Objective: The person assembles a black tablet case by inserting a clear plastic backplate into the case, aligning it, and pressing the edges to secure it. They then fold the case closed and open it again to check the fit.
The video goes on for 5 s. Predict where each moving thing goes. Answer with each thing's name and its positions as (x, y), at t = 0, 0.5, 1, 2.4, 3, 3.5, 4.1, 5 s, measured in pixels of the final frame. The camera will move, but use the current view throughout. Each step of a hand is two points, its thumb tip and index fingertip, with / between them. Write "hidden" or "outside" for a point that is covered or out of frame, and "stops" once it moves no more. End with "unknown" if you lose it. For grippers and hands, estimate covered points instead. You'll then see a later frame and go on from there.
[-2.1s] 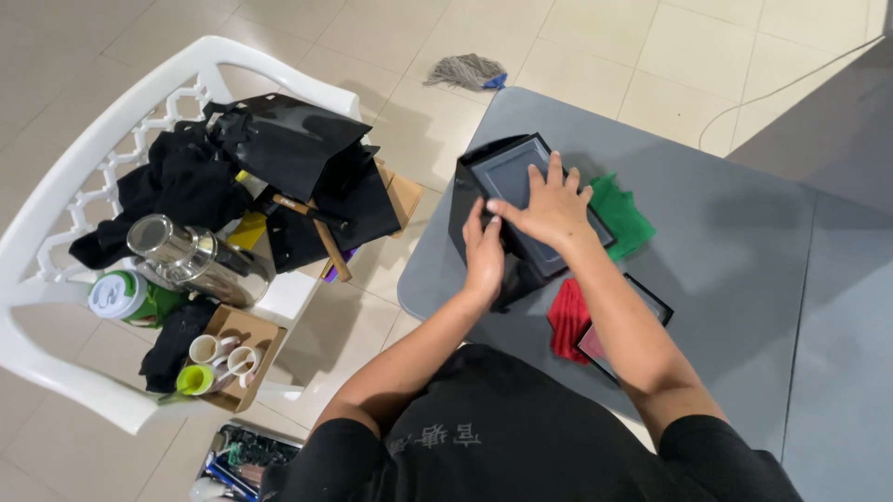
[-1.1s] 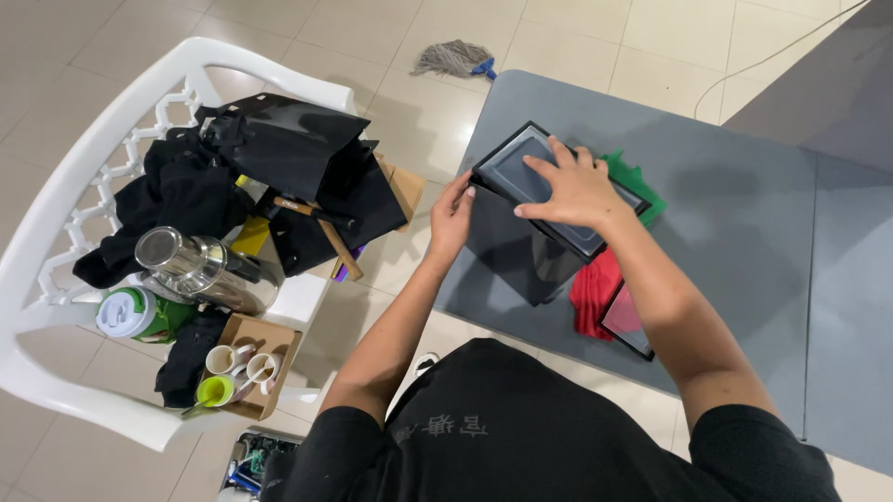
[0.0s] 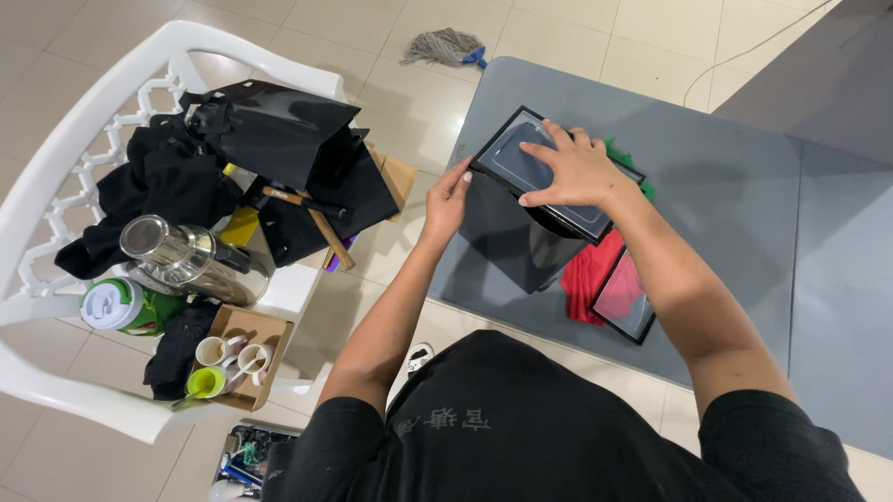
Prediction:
left hand: (469, 174)/(469, 158) (467, 175)/(468, 159) (471, 182)/(470, 156) (476, 183)/(477, 165) (466, 178)/(476, 159) (494, 157)/(500, 142) (504, 141)/(515, 135) (505, 142)/(516, 135)
right hand: (526, 207)/(523, 149) (518, 214)/(522, 154) (523, 222)/(527, 160) (525, 220)/(526, 159) (531, 222)/(523, 159) (531, 222)/(524, 161) (527, 218)/(525, 160) (521, 116)/(523, 122)

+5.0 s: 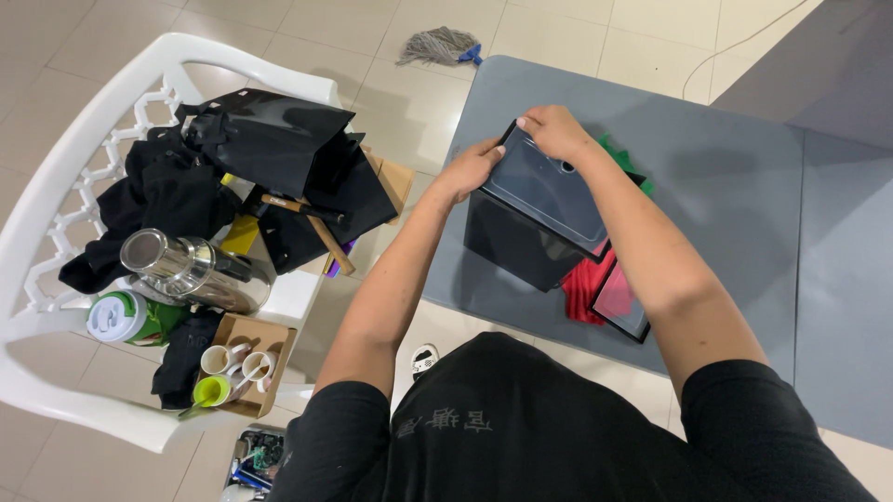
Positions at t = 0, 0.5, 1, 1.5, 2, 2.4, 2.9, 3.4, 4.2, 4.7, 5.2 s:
clear plastic panel with black frame: (555, 188) (553, 192) (551, 198) (551, 198) (555, 196) (554, 194) (549, 197) (528, 203) (534, 206) (543, 201) (536, 193)
black plastic case body: (522, 247) (521, 248) (520, 251) (521, 252) (523, 251) (521, 251) (522, 252) (506, 259) (524, 269) (546, 279) (546, 273)
left hand: (503, 148)/(514, 139) (506, 153)/(512, 140) (504, 155)/(516, 140) (504, 157)/(516, 143) (503, 156)/(505, 141) (501, 156)/(501, 141) (487, 175)/(482, 178) (460, 163)/(454, 181) (466, 173)/(461, 178) (474, 158)/(470, 154) (519, 178)/(474, 148)
right hand: (519, 121)/(521, 126) (523, 125)/(521, 129) (520, 135)/(524, 129) (537, 145)/(535, 141) (520, 153)/(521, 126) (540, 148)/(541, 124) (539, 156)/(543, 152) (578, 180)/(570, 171) (594, 202)/(583, 197) (606, 205)/(597, 198) (592, 205)/(587, 199)

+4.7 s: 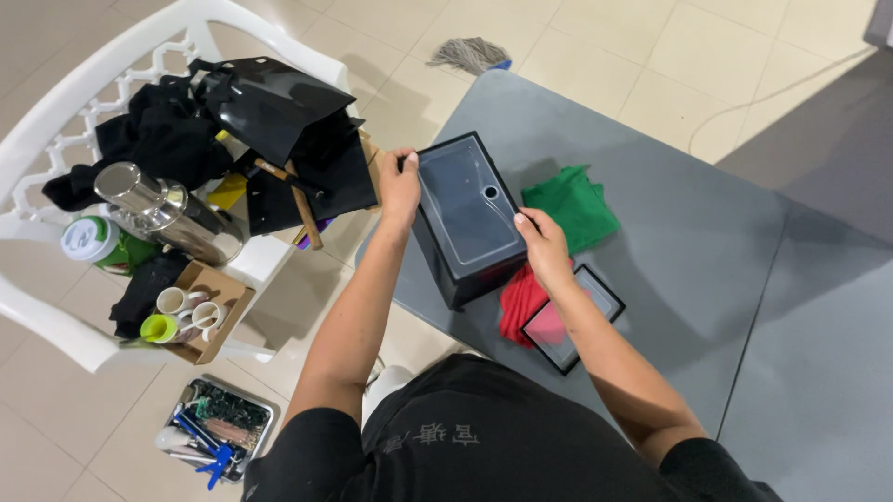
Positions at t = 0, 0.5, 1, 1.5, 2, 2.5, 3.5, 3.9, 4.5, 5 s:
clear plastic panel with black frame: (467, 205) (461, 195) (450, 184) (454, 181) (458, 182) (457, 181) (461, 179) stops
left hand: (413, 154)/(412, 150) (446, 178)/(411, 144) (454, 231)/(446, 198) (467, 251)/(470, 213) (470, 251)/(479, 216) (475, 252)/(479, 216) (487, 252)/(485, 208) (486, 248)/(485, 205) (493, 255)/(477, 210) (493, 247)/(474, 209)
right hand: (518, 217)/(516, 211) (508, 216)/(509, 211) (495, 216)/(498, 211) (502, 205)/(502, 199) (503, 217)/(499, 203) (506, 245)/(503, 233) (504, 241)/(500, 234) (504, 238)/(500, 229) (496, 239)/(493, 228) (501, 232)/(497, 217)

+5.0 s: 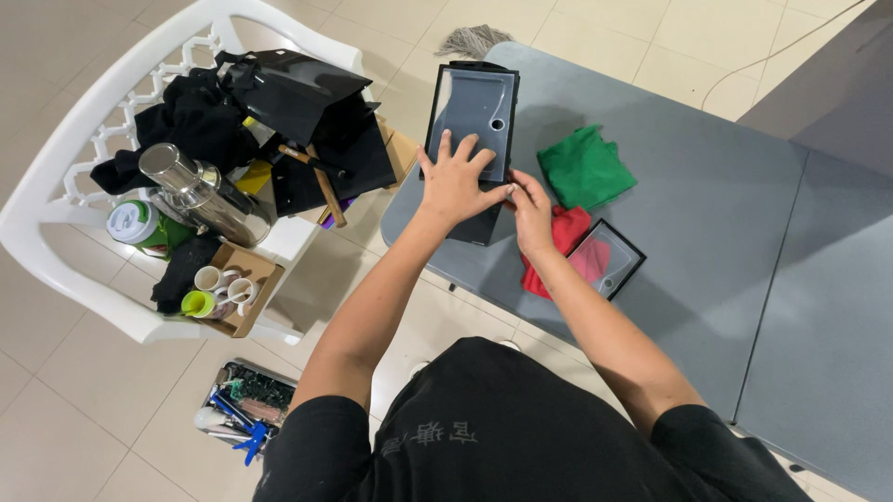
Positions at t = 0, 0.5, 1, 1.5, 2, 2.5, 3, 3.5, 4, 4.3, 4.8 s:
clear plastic panel with black frame: (472, 125) (475, 124) (491, 107) (490, 114) (487, 104) (489, 103) (488, 99) (493, 102) (490, 100) (495, 101) (502, 104)
black plastic case body: (479, 219) (477, 216) (496, 179) (494, 182) (487, 174) (488, 172) (488, 171) (486, 175) (487, 176) (490, 173) (496, 176)
left hand: (509, 193)/(489, 158) (499, 193)/(486, 157) (471, 182)/(478, 148) (478, 193)/(437, 144) (463, 180)/(428, 141) (462, 182)/(433, 126) (461, 182)/(441, 130) (451, 166)/(436, 117) (460, 173)/(418, 106) (410, 97)/(402, 88) (440, 98)/(432, 76)
right hand: (515, 186)/(511, 172) (533, 117)/(532, 108) (553, 104)/(560, 89) (553, 106)/(559, 92) (557, 104)/(556, 93) (567, 98)/(561, 85) (568, 91)/(559, 80) (569, 106)/(565, 91) (568, 107)/(564, 90) (571, 109)/(567, 93) (577, 110)/(574, 91)

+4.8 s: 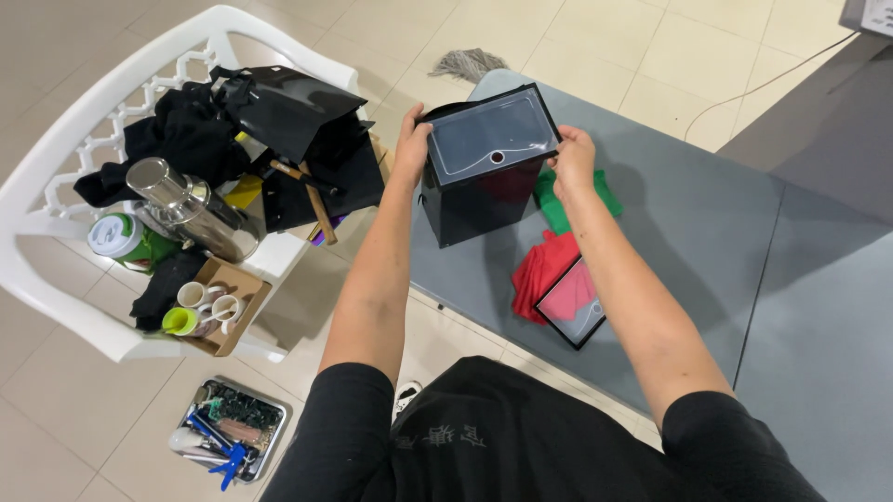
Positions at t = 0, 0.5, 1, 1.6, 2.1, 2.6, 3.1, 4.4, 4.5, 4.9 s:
clear plastic panel with black frame: (490, 134) (475, 139) (466, 146) (464, 172) stops
black plastic case body: (481, 204) (474, 206) (465, 210) (446, 235) stops
left hand: (428, 125)/(421, 103) (418, 130)/(419, 119) (410, 137)/(401, 129) (403, 162)/(396, 154) (403, 159)/(395, 152) (406, 161)/(404, 157) (412, 171)/(399, 158) stops
right hand: (561, 145)/(560, 127) (530, 126)/(543, 120) (521, 129)/(534, 126) (519, 152)/(533, 149) (517, 148)/(531, 145) (517, 144)/(530, 142) (516, 145)/(530, 142) (516, 146)/(530, 144) (510, 146)/(527, 140) (511, 139)/(522, 132)

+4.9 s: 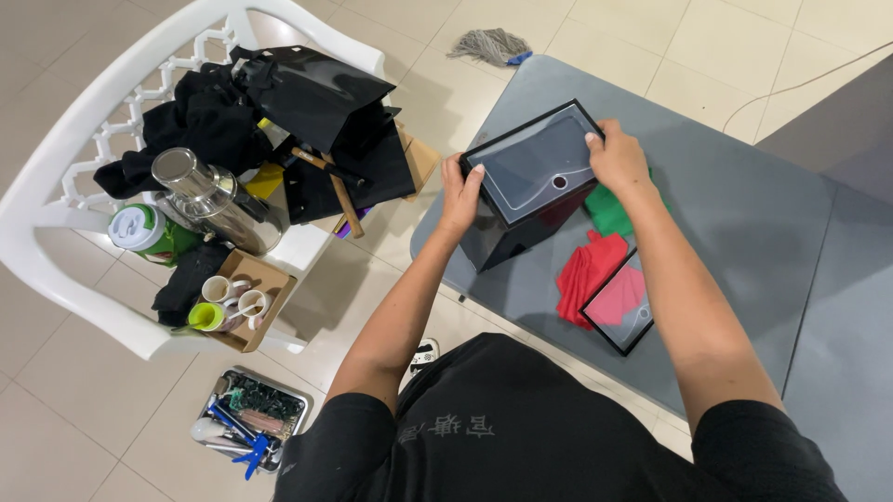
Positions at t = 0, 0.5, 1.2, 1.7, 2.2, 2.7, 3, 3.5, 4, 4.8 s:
black plastic case body: (515, 234) (513, 233) (489, 235) (489, 235) (489, 235) stops
left hand: (479, 168)/(466, 155) (482, 169)/(463, 146) (480, 175)/(466, 148) (467, 172)/(467, 152) (469, 174)/(466, 155) (465, 170)/(466, 153) (476, 183)/(464, 153) (481, 192)/(465, 149) (481, 191)/(468, 146) (495, 201)/(468, 150)
right hand: (591, 135)/(601, 127) (588, 136)/(601, 119) (496, 236)/(490, 175) (501, 233)/(494, 177) (496, 240)/(493, 177) (498, 236)/(495, 177) stops

